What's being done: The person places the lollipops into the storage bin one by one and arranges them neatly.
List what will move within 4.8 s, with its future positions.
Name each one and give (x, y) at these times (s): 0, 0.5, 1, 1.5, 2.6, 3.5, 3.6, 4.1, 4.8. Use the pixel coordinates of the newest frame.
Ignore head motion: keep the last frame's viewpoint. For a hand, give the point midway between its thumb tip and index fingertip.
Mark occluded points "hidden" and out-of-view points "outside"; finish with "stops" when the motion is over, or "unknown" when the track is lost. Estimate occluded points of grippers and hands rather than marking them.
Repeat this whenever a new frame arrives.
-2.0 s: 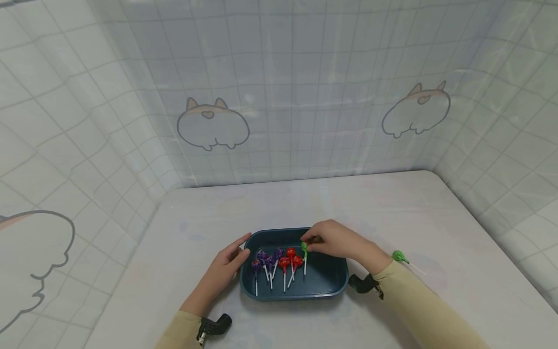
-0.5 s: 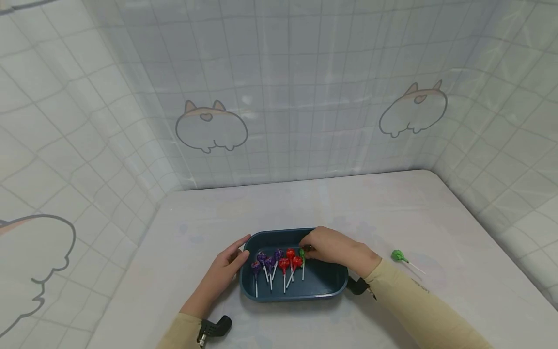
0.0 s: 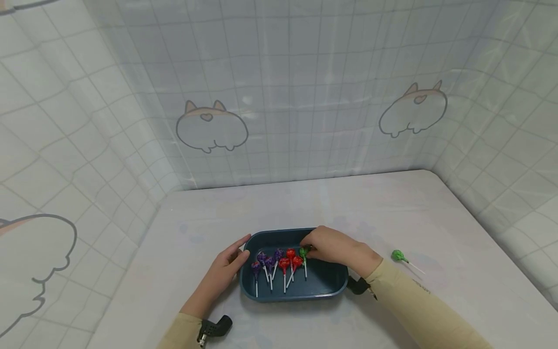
right hand: (297, 257) (296, 256) (297, 255) (298, 255) (325, 237) (361, 237) (364, 237) (380, 241) (387, 252)

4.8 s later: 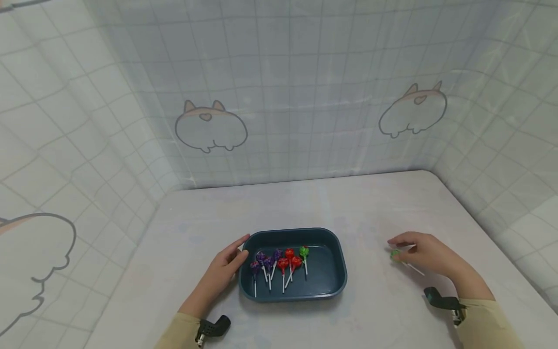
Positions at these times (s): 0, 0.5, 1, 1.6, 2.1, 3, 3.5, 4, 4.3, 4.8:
green lollipop: (398, 257) (399, 257) (389, 247) (364, 239) (339, 238) (313, 254) (310, 260) stops
right hand: (386, 253) (387, 259) (378, 247) (356, 237) (332, 237) (306, 252) (301, 260) stops

